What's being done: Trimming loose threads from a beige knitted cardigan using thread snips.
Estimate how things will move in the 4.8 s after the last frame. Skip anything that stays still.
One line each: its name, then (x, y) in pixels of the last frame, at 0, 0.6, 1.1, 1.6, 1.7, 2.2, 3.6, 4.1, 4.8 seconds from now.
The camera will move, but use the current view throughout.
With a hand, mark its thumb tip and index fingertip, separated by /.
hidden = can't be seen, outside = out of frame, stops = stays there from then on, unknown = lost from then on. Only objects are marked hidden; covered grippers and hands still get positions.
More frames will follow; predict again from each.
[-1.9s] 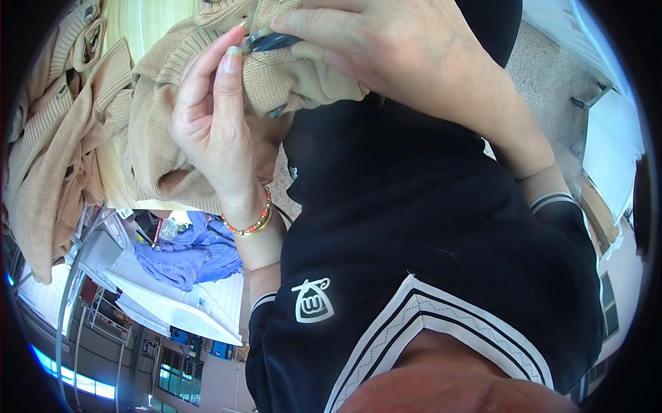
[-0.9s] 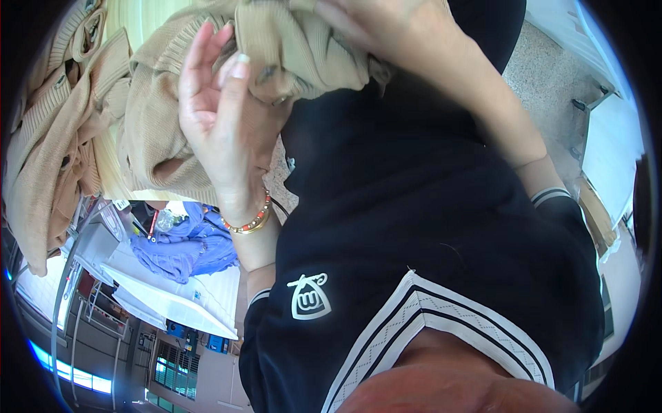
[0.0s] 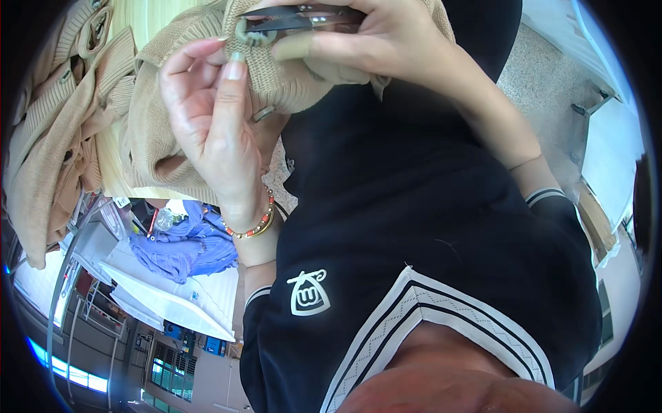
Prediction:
beige knitted cardigan: (253, 88) (245, 76) (264, 82) (260, 86) (260, 85) (261, 84) (265, 81) (262, 80) (251, 92)
metal thread snips: (302, 19) (282, 25) (280, 28) (296, 33) (298, 37) (284, 36) (271, 40) hidden hidden
left hand: (234, 65)/(205, 39) (273, 50)/(230, 33) (258, 55)/(251, 46) (234, 52)/(233, 44) (233, 49)/(233, 41) (232, 49)/(233, 43) (232, 47)/(235, 43) (230, 56)/(210, 31) (224, 85)/(226, 56)
right hand: (294, 51)/(247, 13) (292, 29)/(275, 19) (292, 32)/(282, 23) (313, 49)/(281, 10) (317, 52)/(286, 14) (319, 38)/(278, 8) (299, 51)/(281, 27) (272, 30)/(277, 1) (253, 2)/(288, 15)

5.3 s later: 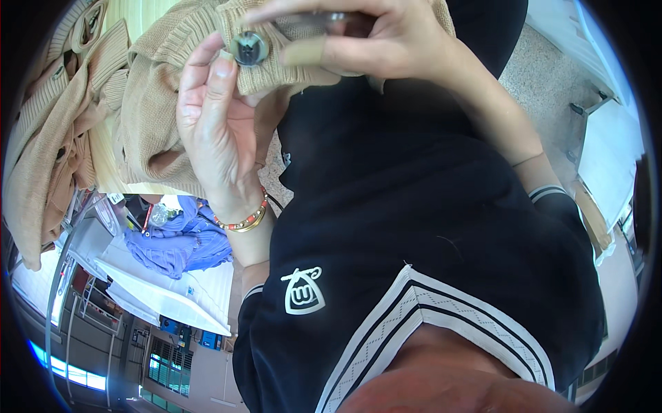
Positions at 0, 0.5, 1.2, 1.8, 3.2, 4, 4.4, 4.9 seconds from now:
beige knitted cardigan: (248, 83) (264, 75) (269, 76) (273, 77) (270, 66) (236, 82) (229, 89) (240, 96)
metal thread snips: (321, 21) (307, 25) (293, 38) (312, 22) (344, 9) outside (242, 26) (250, 14)
left hand: (215, 64)/(215, 31) (240, 64)/(215, 22) (249, 55)/(211, 20) (255, 50)/(218, 12) (250, 46)/(235, 20) (180, 57)/(178, 24) (192, 43)/(192, 25) (212, 86)/(199, 73)
right hand: (285, 61)/(231, 10) (298, 55)/(252, 19) (302, 46)/(275, 9) (298, 50)/outside (310, 53)/outside (254, 25)/outside (249, 40)/(192, 13) (255, 22)/(214, 5)

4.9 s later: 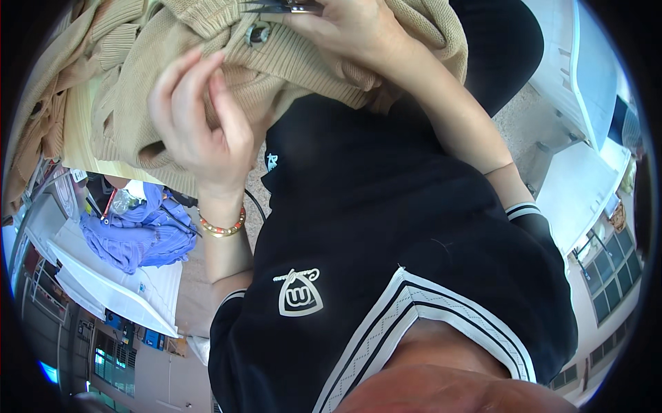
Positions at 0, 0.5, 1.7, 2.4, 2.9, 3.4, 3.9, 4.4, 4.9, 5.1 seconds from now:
beige knitted cardigan: (253, 88) (268, 79) (259, 81) (262, 79) (266, 76) (263, 77) (280, 89) (302, 78) (337, 64) (370, 70)
metal thread snips: (288, 6) (287, 3) (277, 29) (292, 30) (282, 29) (294, 24) (372, 20) (415, 58) (441, 77) (494, 50)
left hand: (227, 69)/(221, 51) (262, 45)/(238, 36) (238, 41)/(230, 36) (225, 38)/(218, 33) (230, 38)/(219, 33) (207, 43)/(195, 44) (267, 65)/(245, 34) (278, 58)/(322, 18) (355, 47)/(350, 29) (427, 15)/(415, 23)
right hand: (288, 16)/outside (286, 11)/outside (281, 35)/(258, 14) (301, 36)/(290, 15) (295, 40)/(318, 32) (310, 34)/(319, 24) (351, 49)/(360, 5) (373, 76)/(391, 64) (382, 106)/(410, 57) (443, 48)/(455, 14)

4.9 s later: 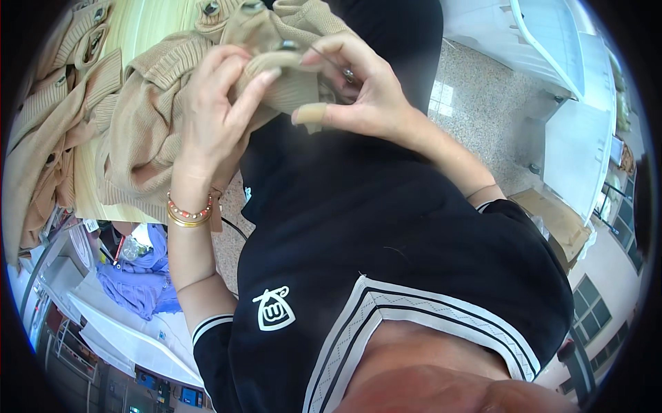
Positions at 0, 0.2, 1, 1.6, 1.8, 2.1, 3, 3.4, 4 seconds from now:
beige knitted cardigan: (253, 93) (270, 87) (289, 80) (331, 70) (341, 69) (345, 67) (344, 72) (327, 72) (290, 73)
metal thread snips: (339, 68) (373, 21) (387, 2) hidden hidden hidden (605, 83) (547, 72) (519, 72)
left hand: (267, 75)/(261, 63) (284, 25)/(294, 36) (278, 9)/(300, 20) outside/(297, 2) (286, 3)/(297, 7) outside/(299, 4) (310, 13)/outside (256, 11)/outside (249, 44)/outside
right hand: (298, 113)/(305, 64) (323, 43)/(327, 11) (354, 16)/(336, 17) (487, 11)/(472, 4) (512, 14)/(479, 1) (506, 7)/outside (599, 85)/(590, 68) (542, 73)/(532, 53) (513, 71)/(503, 53)

